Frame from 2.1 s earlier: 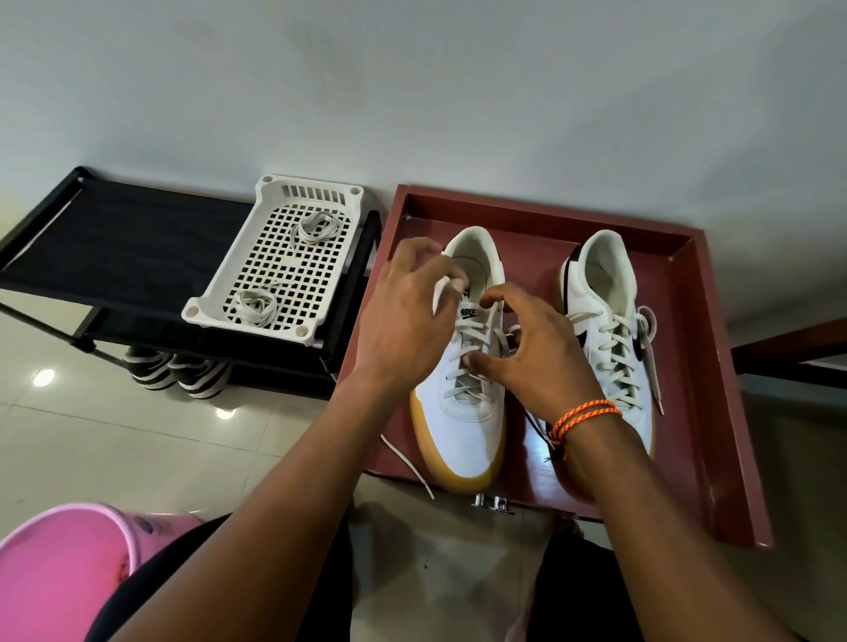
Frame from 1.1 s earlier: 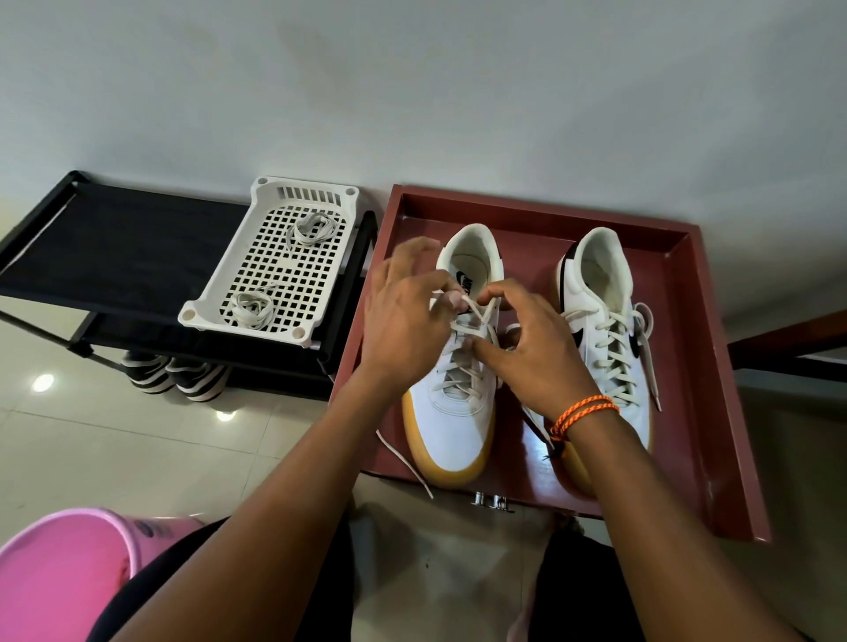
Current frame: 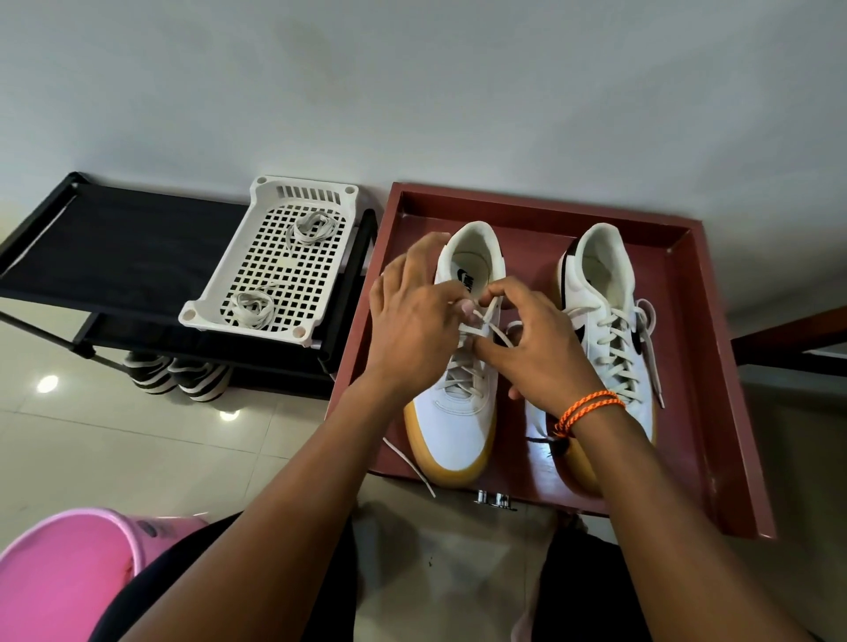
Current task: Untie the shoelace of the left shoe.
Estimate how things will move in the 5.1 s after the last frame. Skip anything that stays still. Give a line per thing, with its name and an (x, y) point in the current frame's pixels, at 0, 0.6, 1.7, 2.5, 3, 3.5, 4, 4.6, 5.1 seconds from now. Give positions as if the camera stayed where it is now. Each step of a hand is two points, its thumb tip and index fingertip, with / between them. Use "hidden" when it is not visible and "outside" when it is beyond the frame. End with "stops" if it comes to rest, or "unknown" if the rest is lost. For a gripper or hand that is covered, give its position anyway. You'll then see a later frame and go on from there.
white shoelace: (471, 336) (477, 336) (447, 334) (457, 335) (468, 342) (463, 348) (453, 354) (447, 350) (447, 351)
left hand: (468, 305)/(470, 316) (471, 316)/(475, 324) (391, 253)/(409, 276) (421, 286)/(428, 281) (415, 293)/(422, 279) (424, 287)/(426, 266) (450, 298)/(437, 306) (439, 303)/(434, 309) (433, 303)/(433, 309)
right hand: (470, 336)/(480, 301) (471, 336)/(481, 301) (470, 341)/(480, 306) (477, 305)/(478, 315) (647, 219)/(620, 181) (513, 340)/(527, 365) (461, 332)/(465, 339) (460, 325)/(446, 331) (459, 330)/(460, 353)

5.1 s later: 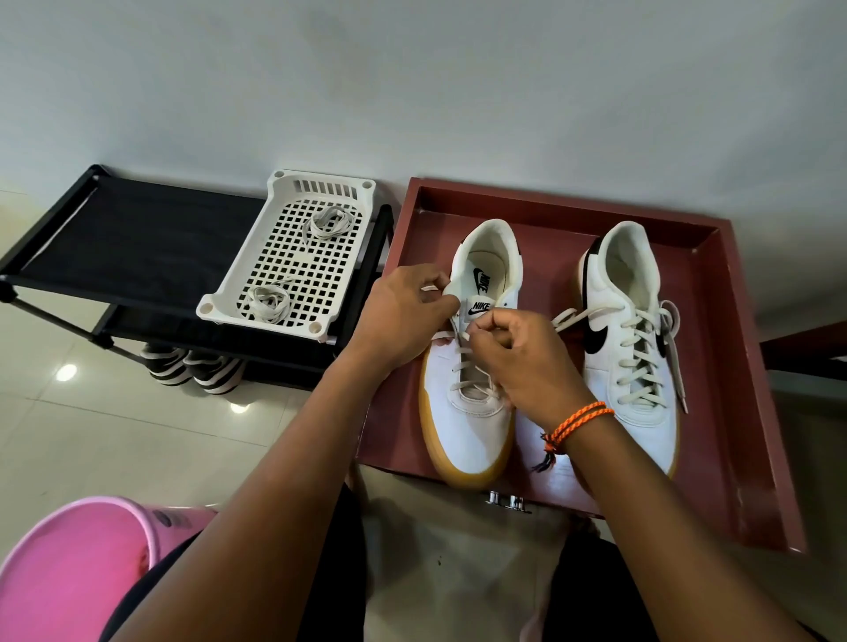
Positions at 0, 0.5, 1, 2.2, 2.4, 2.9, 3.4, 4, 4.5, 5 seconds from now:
white shoelace: (466, 349) (460, 344) (475, 346) (460, 344) (466, 346) (463, 345) (463, 342) (485, 346) (505, 341) (523, 344)
left hand: (452, 300)/(452, 306) (456, 299)/(458, 304) (452, 299)/(454, 306) (452, 300)/(454, 306) (453, 301)/(453, 307) (451, 303)/(455, 307) (450, 303)/(454, 308) (451, 305)/(453, 309) (450, 305)/(451, 309) (502, 349)/(491, 332)
right hand: (479, 329)/(479, 352) (473, 323)/(473, 324) (515, 307)/(504, 302) (471, 327)/(467, 329) (490, 315)/(492, 329) (482, 324)/(480, 334) (471, 330)/(473, 337) (532, 298)/(528, 315) (625, 266)/(604, 284) (631, 270)/(617, 262)

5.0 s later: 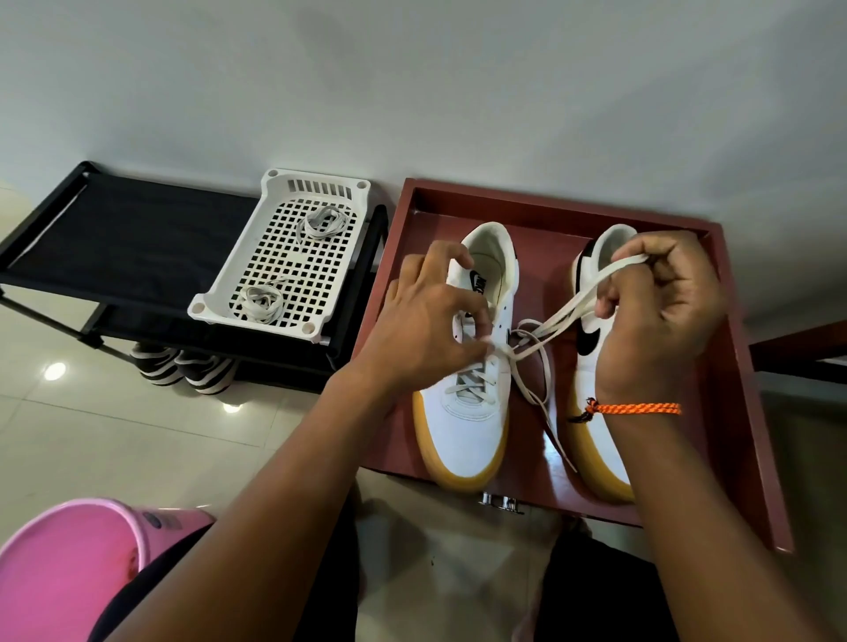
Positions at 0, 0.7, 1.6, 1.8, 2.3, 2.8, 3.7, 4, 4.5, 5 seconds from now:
white shoelace: (516, 347) (437, 347) (473, 357) (474, 355) (473, 350) (470, 344) (472, 340) (483, 348) stops
left hand: (495, 351)/(485, 335) (382, 289)/(419, 273) (455, 329)/(491, 341) (456, 334)/(504, 329) (481, 310)/(491, 318) (453, 293)/(479, 289) (459, 288)/(464, 305) (482, 328)/(487, 335) (490, 325)/(493, 327) (486, 324)/(492, 326)
right hand: (624, 274)/(610, 266) (477, 348)/(435, 306) (479, 358)/(493, 287) stops

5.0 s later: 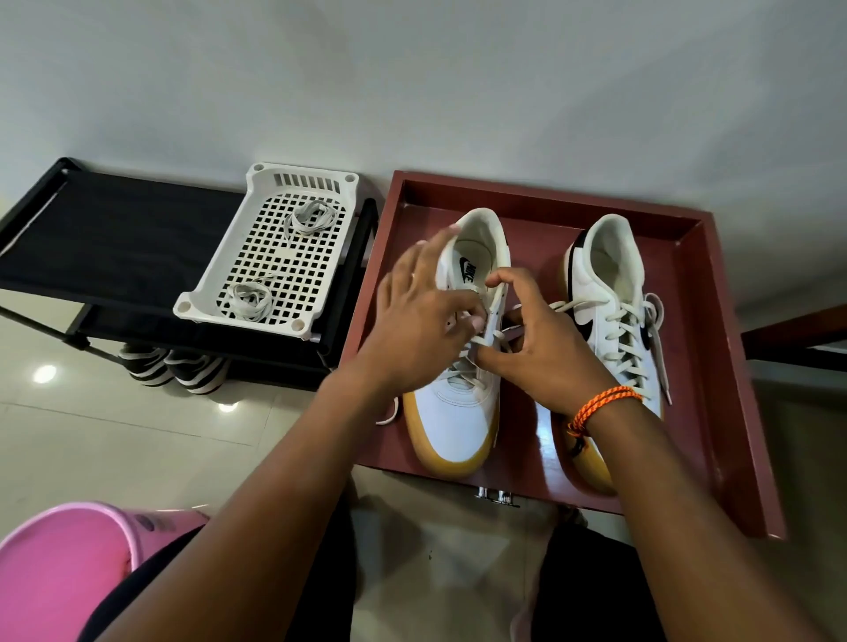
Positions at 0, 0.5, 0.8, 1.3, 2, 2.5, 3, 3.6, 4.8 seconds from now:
white shoelace: (470, 344) (451, 331) (447, 331) (448, 334) (496, 322) (484, 345) (456, 347) (451, 346) (466, 349)
left hand: (477, 318)/(482, 320) (430, 242)/(444, 258) (421, 229)/(427, 243) (423, 275)/(433, 278) (421, 274)/(427, 266) (476, 303)/(430, 324) (445, 311)/(418, 331) (437, 311)/(418, 324) (438, 313)/(426, 330)
right hand: (471, 351)/(487, 282) (468, 351)/(487, 281) (471, 354)/(487, 283) (472, 347)/(470, 300) (653, 216)/(641, 184) (514, 303)/(518, 312) (477, 307)/(463, 309) (474, 326)/(469, 353) (506, 305)/(520, 341)

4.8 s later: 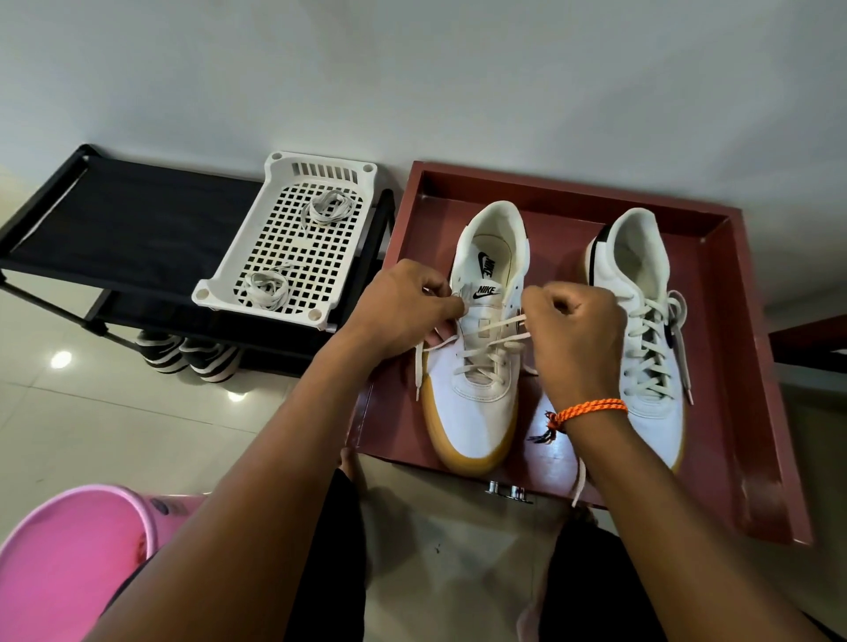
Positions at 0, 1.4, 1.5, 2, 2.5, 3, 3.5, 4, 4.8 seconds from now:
white shoelace: (487, 342) (467, 341) (463, 340) (463, 339) (476, 340) (481, 341) (484, 340) (480, 347) (531, 347)
left hand: (457, 305)/(445, 322) (465, 304)/(452, 323) (461, 303)/(451, 321) (462, 303)/(450, 320) (455, 309)/(446, 322) (461, 302)/(448, 319) (456, 307)/(444, 323) (455, 308)/(445, 324) (471, 304)/(454, 261)
right hand: (530, 298)/(543, 335) (481, 319)/(479, 325) (472, 326)/(473, 341) (473, 328)/(470, 338) (507, 304)/(490, 298) (515, 302)/(506, 313) (512, 302)/(507, 320) (495, 313)/(490, 336) (580, 280)/(596, 300)

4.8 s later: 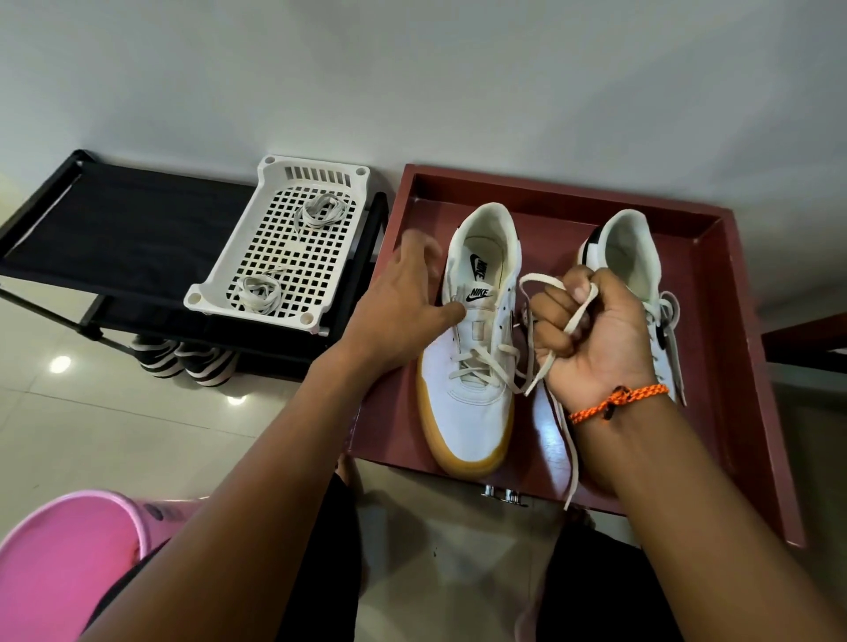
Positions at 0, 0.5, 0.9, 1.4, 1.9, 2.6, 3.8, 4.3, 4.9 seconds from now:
white shoelace: (521, 349) (515, 334) (443, 326) (482, 345) (494, 339) stops
left hand: (462, 307)/(445, 263) (383, 228)/(402, 232) (397, 269)/(423, 261) (472, 303)/(482, 321) (482, 330)/(484, 348) (487, 311)/(495, 311) (490, 318)/(494, 324) (485, 301)/(496, 301) (489, 318)/(493, 324)
right hand: (569, 282)/(585, 302) (618, 286)/(624, 296) (472, 321)/(448, 320) (498, 315)/(488, 280) (505, 318)/(508, 293) (477, 353)/(505, 289) (473, 354)/(505, 310) stops

